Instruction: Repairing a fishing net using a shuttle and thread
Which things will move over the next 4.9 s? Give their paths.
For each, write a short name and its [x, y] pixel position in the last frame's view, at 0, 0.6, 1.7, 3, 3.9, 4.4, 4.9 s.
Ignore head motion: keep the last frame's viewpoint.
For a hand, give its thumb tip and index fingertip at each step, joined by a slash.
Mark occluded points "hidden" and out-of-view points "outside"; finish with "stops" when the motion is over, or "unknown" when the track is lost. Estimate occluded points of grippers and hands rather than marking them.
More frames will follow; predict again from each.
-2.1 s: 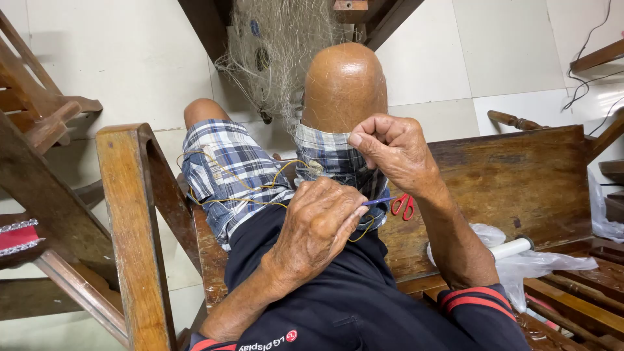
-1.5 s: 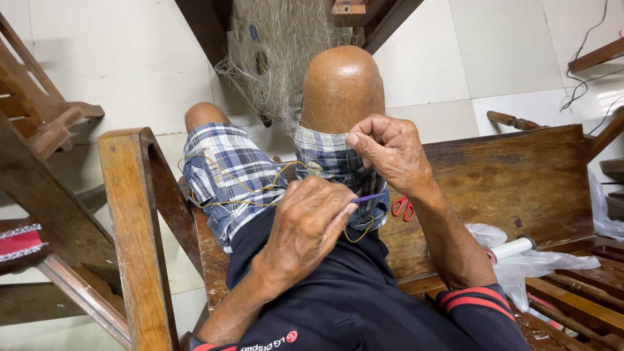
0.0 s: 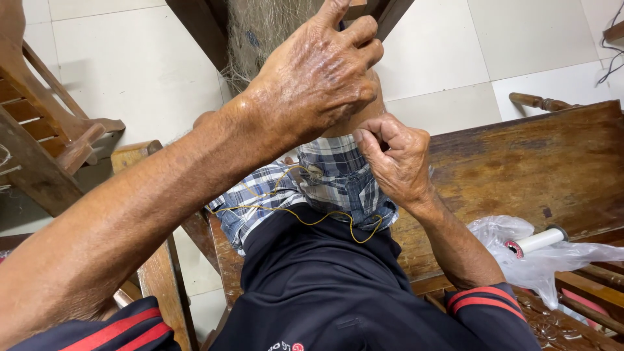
blue-purple netting shuttle with thread: [352, 114] [351, 125] [384, 131] [459, 323] [465, 294] [477, 320] [481, 341]
left hand: [358, 89]/[352, 90] [354, 103]/[341, 111] [359, 100]/[370, 104] [464, 308]/[493, 322] [449, 280]/[477, 272] [470, 296]/[489, 301] [461, 336]/[499, 328]
right hand: [360, 131]/[362, 139] [357, 126]/[359, 135] [353, 121]/[353, 122] [352, 131]/[354, 139] [358, 129]/[360, 139] [353, 135]/[351, 138] [343, 138]/[344, 141]

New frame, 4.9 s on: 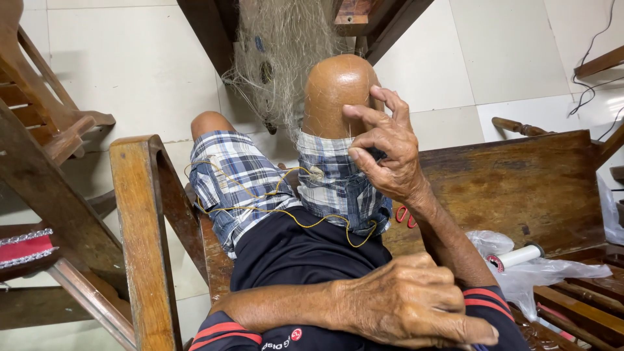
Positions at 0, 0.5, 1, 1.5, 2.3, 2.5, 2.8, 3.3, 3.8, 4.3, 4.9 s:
blue-purple netting shuttle with thread: [478, 347] [405, 249] [344, 165] [352, 180] [329, 192] [326, 226] [374, 282] [384, 311] [311, 237] [249, 175] [287, 223]
left hand: [459, 342]/[494, 335] outside [343, 169]/[345, 165] [347, 184]/[338, 186] [326, 195]/[328, 187] [328, 228]/[338, 212] [370, 284]/[371, 267] [376, 317]/[385, 314] [214, 294]/[237, 277] [259, 176]/[251, 178] [299, 226]/[299, 222]

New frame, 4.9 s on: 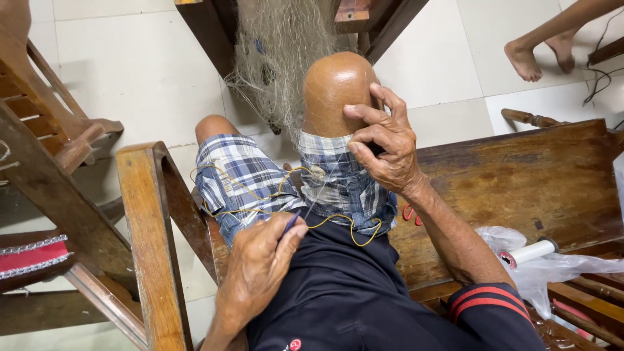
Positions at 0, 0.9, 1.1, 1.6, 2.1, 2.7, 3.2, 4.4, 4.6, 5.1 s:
blue-purple netting shuttle with thread: [290, 225] [300, 241] [299, 243] [291, 258] [331, 264] [340, 246] [327, 226] [468, 231] [474, 244] hidden
left hand: [302, 228]/[302, 224] [310, 244]/[307, 240] [309, 247]/[306, 241] [300, 257]/[297, 254] [325, 264]/[321, 270] [336, 247]/[336, 249] [344, 231]/[356, 234] [300, 182]/[300, 168] [386, 189]/[393, 159] [351, 189]/[341, 181]
right hand: [351, 139]/[351, 142] [357, 148]/[360, 126] [347, 157]/[361, 115] [333, 145]/[358, 113] [353, 164]/[357, 111] [365, 166]/[366, 107] [356, 250]/[363, 233] [466, 225]/[467, 218] [463, 241]/[472, 226] [513, 279]/[601, 292]

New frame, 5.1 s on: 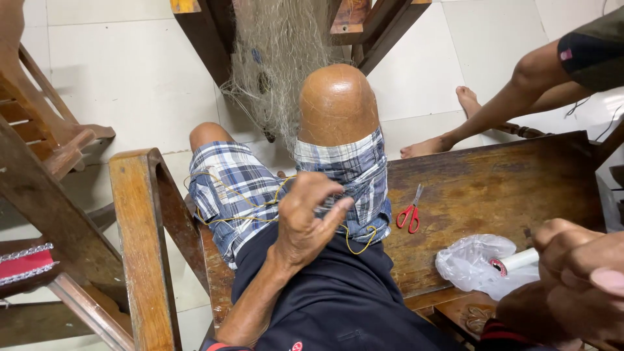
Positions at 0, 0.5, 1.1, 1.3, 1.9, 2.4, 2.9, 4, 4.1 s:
blue-purple netting shuttle with thread: hidden hidden [609, 123] [468, 157] [376, 140] [356, 139] [336, 138] [396, 225] [401, 238]
left hand: [350, 198]/[340, 190] [418, 219]/[418, 207] [339, 161]/[343, 156] [338, 144]/[341, 143] [336, 129]/[341, 129] [331, 124]/[336, 124] [339, 126]/[344, 127] [340, 138]/[345, 135] [343, 139]/[348, 137]
right hand: [508, 287]/[592, 299] [520, 309]/[584, 306] outside/[621, 114] [455, 162]/[466, 142] [380, 139]/[376, 133] [364, 138]/[360, 131] [351, 138]/[340, 127] [387, 235]/[386, 228] [396, 247]/[390, 235]

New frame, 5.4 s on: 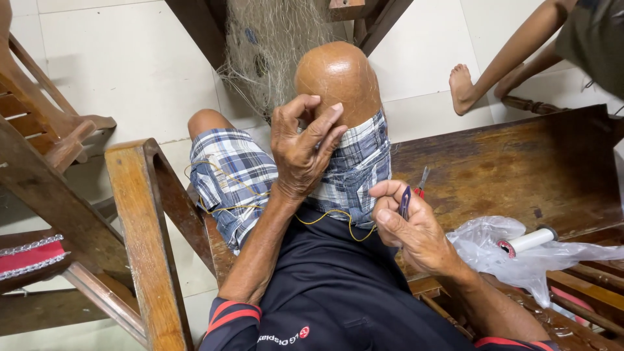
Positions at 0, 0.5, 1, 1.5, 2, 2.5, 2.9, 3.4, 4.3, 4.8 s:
blue-purple netting shuttle with thread: [405, 204] [412, 203] [401, 204] [406, 221] [417, 239] [436, 252] [432, 259] [404, 263] [446, 255] [473, 267]
left hand: [343, 126]/[339, 106] [338, 147]/[349, 126] [361, 158]/[365, 128] [355, 150]/[355, 118] [355, 153]/[355, 119] [351, 153]/[350, 120] [347, 169]/[350, 124] [366, 150]/[351, 123] [363, 150]/[349, 112] [363, 149]/[349, 111]
right hand: [381, 213]/[371, 191] [383, 209]/[372, 211] [378, 208]/[369, 210] [375, 216]/[370, 221] [383, 232]/[379, 239] [403, 244]/[396, 248] [396, 249]/[392, 253] [375, 253]/[370, 257] [408, 238]/[400, 237] [425, 242]/[422, 236]

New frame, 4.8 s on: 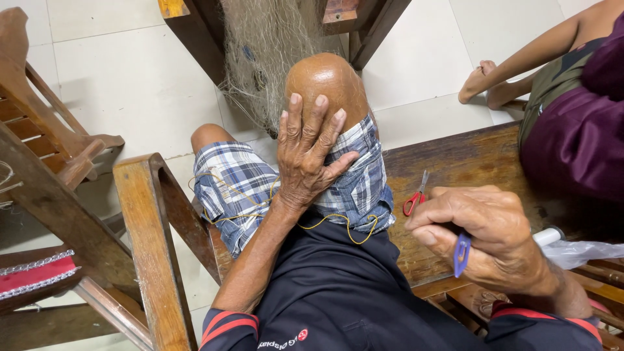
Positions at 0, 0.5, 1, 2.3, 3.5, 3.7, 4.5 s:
blue-purple netting shuttle with thread: [461, 253] [493, 276] [488, 289] [485, 287] [406, 177] [397, 183] [386, 243]
left hand: [358, 151]/[342, 114] [359, 151]/[343, 113] [360, 151]/[345, 112] [359, 155]/[335, 112] [333, 182]/[288, 105] [332, 174]/[291, 112] [285, 156]/[269, 134]
right hand: [414, 231]/[412, 227] [434, 245]/[431, 234] [428, 255]/[424, 236] [434, 254]/[434, 240] [385, 170]/[382, 154] [377, 174]/[373, 161] [376, 247]/[351, 238]

